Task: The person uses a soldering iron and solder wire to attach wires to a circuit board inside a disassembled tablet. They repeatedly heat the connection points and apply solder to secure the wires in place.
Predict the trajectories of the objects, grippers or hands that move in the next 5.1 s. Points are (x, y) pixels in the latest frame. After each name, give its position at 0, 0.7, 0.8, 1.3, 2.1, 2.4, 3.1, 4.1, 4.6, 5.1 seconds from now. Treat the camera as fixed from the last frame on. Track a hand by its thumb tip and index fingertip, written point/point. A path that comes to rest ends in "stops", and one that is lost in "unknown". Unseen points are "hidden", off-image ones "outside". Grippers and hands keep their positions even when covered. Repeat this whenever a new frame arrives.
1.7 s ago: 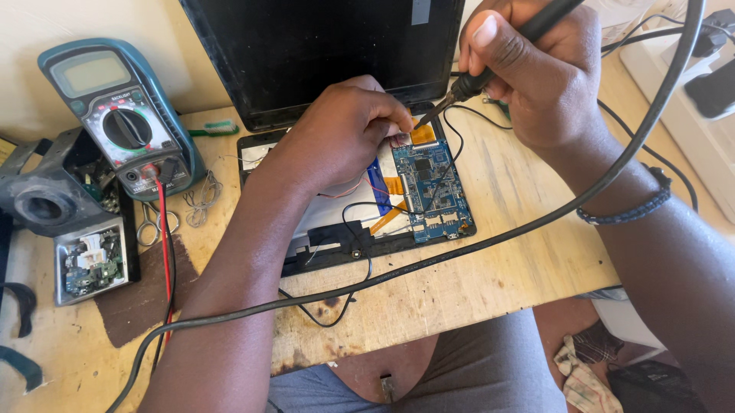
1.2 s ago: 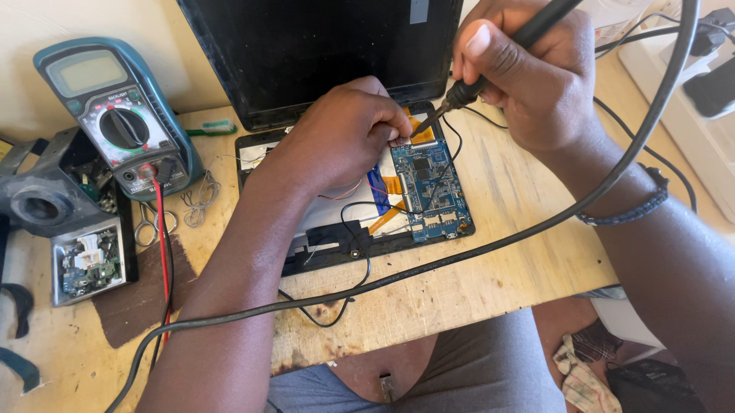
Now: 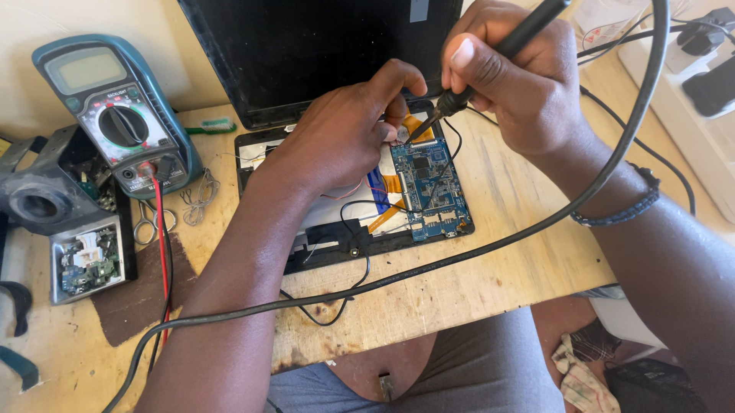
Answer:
black soldering iron: (469, 86) (463, 92) (464, 93) (462, 94) (456, 96) (454, 95) (465, 80) (476, 70) (496, 54) (500, 57)
left hand: (396, 127)/(417, 90) (399, 131)/(420, 91) (400, 129)/(421, 90) (401, 129)/(419, 92) (397, 134)/(418, 94) (397, 135)/(419, 93) (398, 128)/(421, 90) (400, 130)/(415, 85) (385, 118)/(382, 113) (406, 143)/(388, 132)
right hand: (459, 43)/(461, 91) (453, 54)/(457, 97) (453, 52)/(458, 97) (447, 61)/(454, 98) (430, 76)/(437, 95) (429, 84)/(439, 89) (455, 40)/(454, 70) (482, 14)/(470, 70) outside/(490, 49) outside/(493, 41)

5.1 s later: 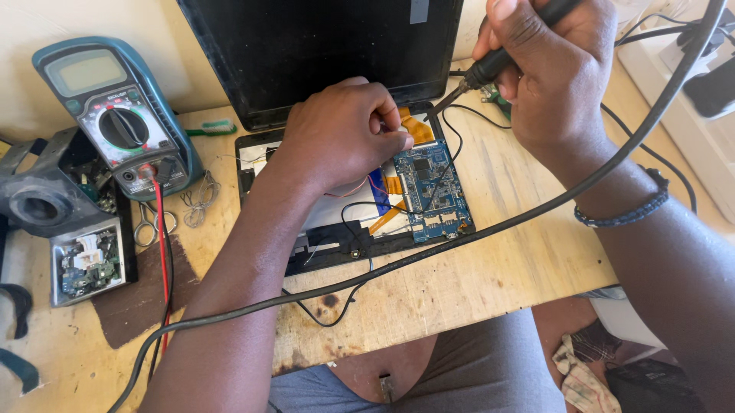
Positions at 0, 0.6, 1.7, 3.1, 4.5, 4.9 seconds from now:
black soldering iron: (500, 60) (504, 57) (498, 56) (498, 37) (506, 63) (492, 67)
opened tablet body with blue circuit board: (356, 195) (356, 195) (356, 195) (355, 189) (355, 228) (360, 231)
left hand: (406, 145)/(387, 134) (383, 110)/(374, 109) (395, 184)/(372, 192) (321, 149)/(318, 127) (292, 172)/(287, 169) (352, 143)/(349, 140)
right hand: outside/(493, 44) outside/(497, 41) outside/(505, 48) outside/(523, 28) outside/(515, 64) outside/(505, 68)

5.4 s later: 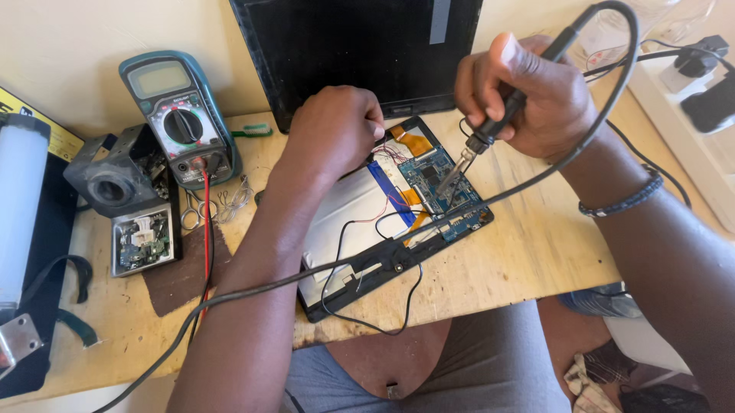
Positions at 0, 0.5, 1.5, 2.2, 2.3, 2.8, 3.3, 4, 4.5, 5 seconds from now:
black soldering iron: (496, 123) (499, 126) (497, 138) (488, 142) (487, 142) (483, 144) (494, 111) (480, 64) (514, 47) (516, 62)
opened tablet body with blue circuit board: (374, 213) (380, 223) stops
left hand: (378, 129)/(373, 131) (421, 202)/(425, 156) (424, 241)/(420, 147) (427, 243)/(419, 148) (427, 242)/(419, 149) (427, 241)/(418, 148) (386, 146)/(378, 130) (413, 167)/(408, 163) (431, 158)/(425, 152) (427, 163)/(425, 159)
right hand: (513, 38)/(502, 122) (482, 112)/(489, 118) (510, 150)/(495, 139) (491, 155)/(478, 144) (487, 154)/(476, 143) (483, 153)/(473, 145) (519, 115)/(513, 106) (559, 58)/(525, 70) (591, 46)/(552, 61) (603, 46)/(553, 71)

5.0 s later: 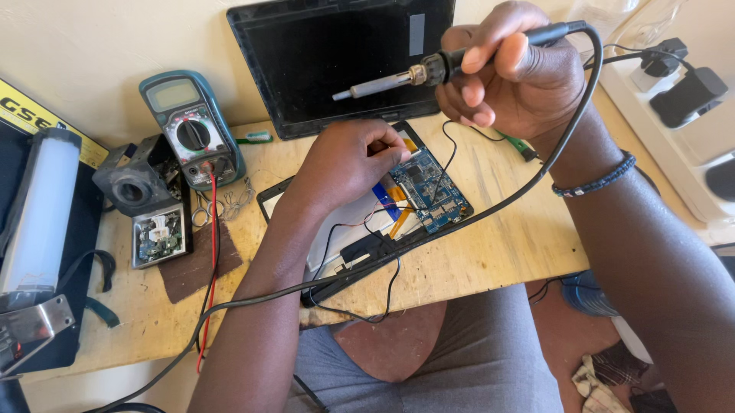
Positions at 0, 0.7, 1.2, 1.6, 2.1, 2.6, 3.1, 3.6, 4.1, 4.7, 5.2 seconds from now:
black soldering iron: (454, 63) (462, 48) (457, 42) (458, 38) (460, 40) (462, 41) (457, 47) (458, 45) (451, 69) (417, 102) (417, 96)
opened tablet body with blue circuit board: (365, 209) (368, 210) (390, 230) (385, 232) (381, 228) (403, 233) (415, 212) (422, 202) stops
left hand: (403, 157)/(403, 153) (390, 170)/(375, 143) (381, 168)/(370, 136) (413, 191)/(417, 147) (387, 173)/(366, 137) (388, 177)/(364, 128) (373, 177)/(356, 140) (358, 175)/(336, 161) (352, 151)/(357, 142) (355, 157)/(359, 147) (357, 159)/(361, 147)
right hand: (521, 47)/(484, 69) (527, 34)/(488, 65) (527, 31)/(489, 65) (530, 26)/(483, 53) (530, 29)/(485, 57) (532, 31)/(487, 59) (527, 35)/(484, 64) (527, 30)/(477, 54) (459, 49)/(451, 59) (416, 104)/(408, 95) (412, 84)/(409, 87)

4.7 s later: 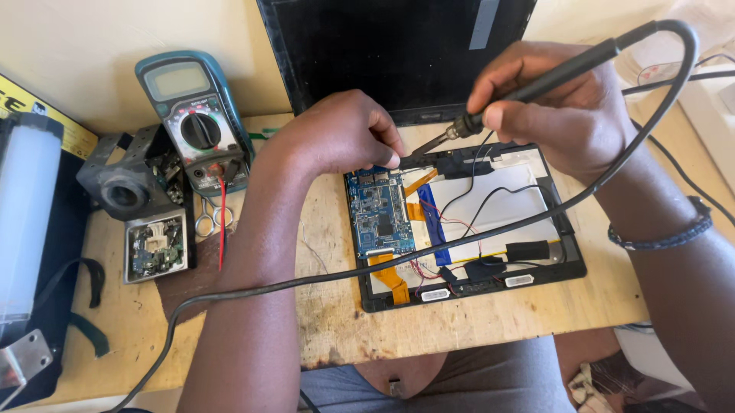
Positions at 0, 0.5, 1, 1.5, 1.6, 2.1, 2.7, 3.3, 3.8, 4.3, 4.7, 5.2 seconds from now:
black soldering iron: (494, 114) (492, 105) (488, 107) (489, 107) (487, 107) (493, 100) (494, 96) (495, 96) (528, 80) (551, 50) (527, 69) (509, 92)
left hand: (397, 164)/(402, 151) (399, 166)/(404, 151) (401, 168)/(403, 154) (400, 167)/(404, 152) (399, 168)/(405, 152) (402, 170)/(408, 153) (404, 171)/(406, 155) (402, 161)/(409, 146) (389, 161)/(393, 150) (398, 165)/(406, 160) (388, 170)/(408, 168) (388, 175)/(400, 170)
right hand: (494, 117)/(482, 103) (489, 90)/(483, 93) (485, 85)/(478, 94) (490, 86)/(487, 97) (487, 88)/(485, 100) (499, 78)/(494, 90) (499, 75)/(491, 81) (499, 73)/(492, 77) (561, 57)/(547, 75) (600, 32)/(580, 63) (560, 52)/(543, 77) (524, 68)/(512, 79)

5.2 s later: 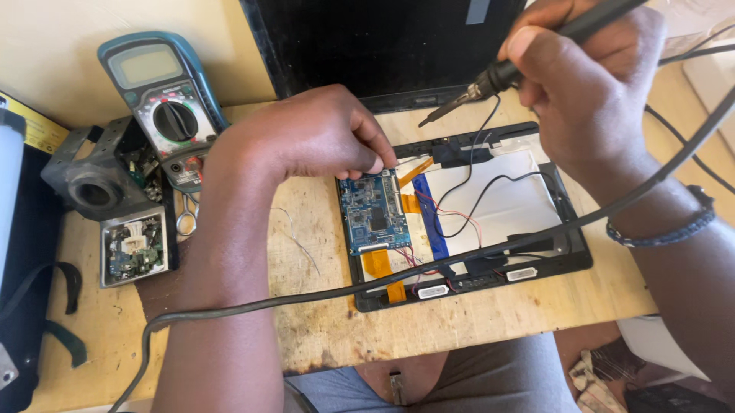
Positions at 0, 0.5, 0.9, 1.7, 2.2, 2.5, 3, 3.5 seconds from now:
black soldering iron: (513, 68) (521, 47) outside outside outside outside outside outside
teal digital multimeter: (168, 111) (168, 111) (168, 111) (168, 111) (165, 129) (73, 104) (183, 126) (153, 140)
left hand: (380, 166)/(393, 160) (384, 163)/(386, 161) (427, 77)/(418, 79) outside (219, 54)/(66, 40) (75, 22)/outside (212, 73)/(170, 49) (196, 103)/(141, 64)
right hand: (531, 39)/(517, 53) (537, 29)/(522, 41) outside outside/(578, 20) outside/(583, 19) outside/(590, 21) outside/(597, 22) outside

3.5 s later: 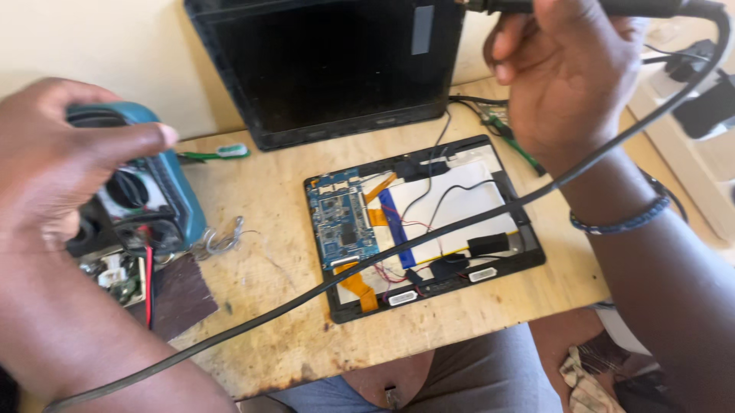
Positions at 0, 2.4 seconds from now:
black soldering iron: (511, 5) outside
teal digital multimeter: (129, 180) (114, 191)
left hand: (168, 143)/(115, 111) (199, 27)/(202, 59)
right hand: outside/(547, 18) outside

